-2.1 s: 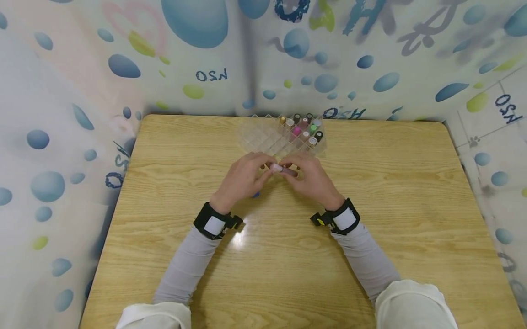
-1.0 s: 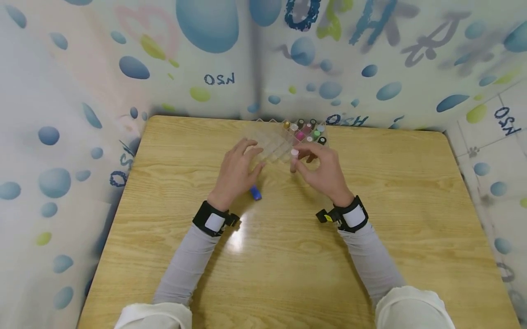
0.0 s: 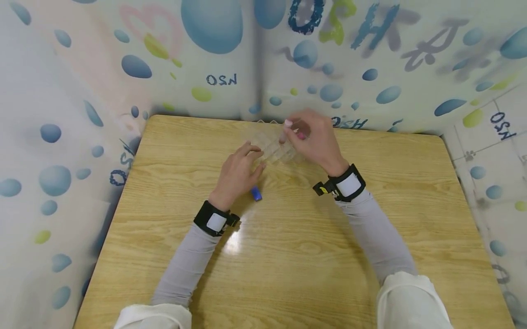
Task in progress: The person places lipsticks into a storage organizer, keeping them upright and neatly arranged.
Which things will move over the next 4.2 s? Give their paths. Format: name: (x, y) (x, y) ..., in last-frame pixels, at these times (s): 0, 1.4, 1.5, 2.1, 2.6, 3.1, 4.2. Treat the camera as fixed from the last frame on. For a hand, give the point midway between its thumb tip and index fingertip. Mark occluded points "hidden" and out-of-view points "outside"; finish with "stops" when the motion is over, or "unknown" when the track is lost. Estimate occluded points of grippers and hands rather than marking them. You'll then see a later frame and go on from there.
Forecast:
pink lip gloss tube with pale cap: (285, 132) (273, 119) (273, 120) (273, 128) stops
left hand: (259, 159) (258, 161) (258, 161) (257, 162) (254, 163) (246, 173) (255, 189)
right hand: (283, 126) (268, 112) (268, 114) (268, 122) (268, 125) (280, 138) (291, 169)

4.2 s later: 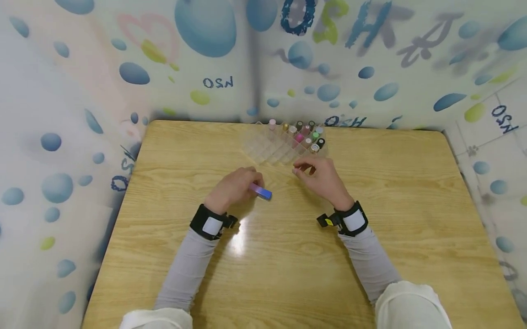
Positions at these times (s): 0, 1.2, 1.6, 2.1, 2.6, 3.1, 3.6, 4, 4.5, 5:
blue and pink gradient lipstick: (260, 191) (278, 175) (280, 176) (286, 180) (289, 176) (290, 170) (285, 150) (277, 139) (276, 127) (274, 128)
left hand: (254, 190) (265, 176) (269, 175) (277, 180) (262, 160) (257, 161) stops
right hand: (289, 169) (281, 179) (279, 178) (273, 177) (281, 176) (284, 167) (282, 145) (276, 132) (273, 120) (272, 121)

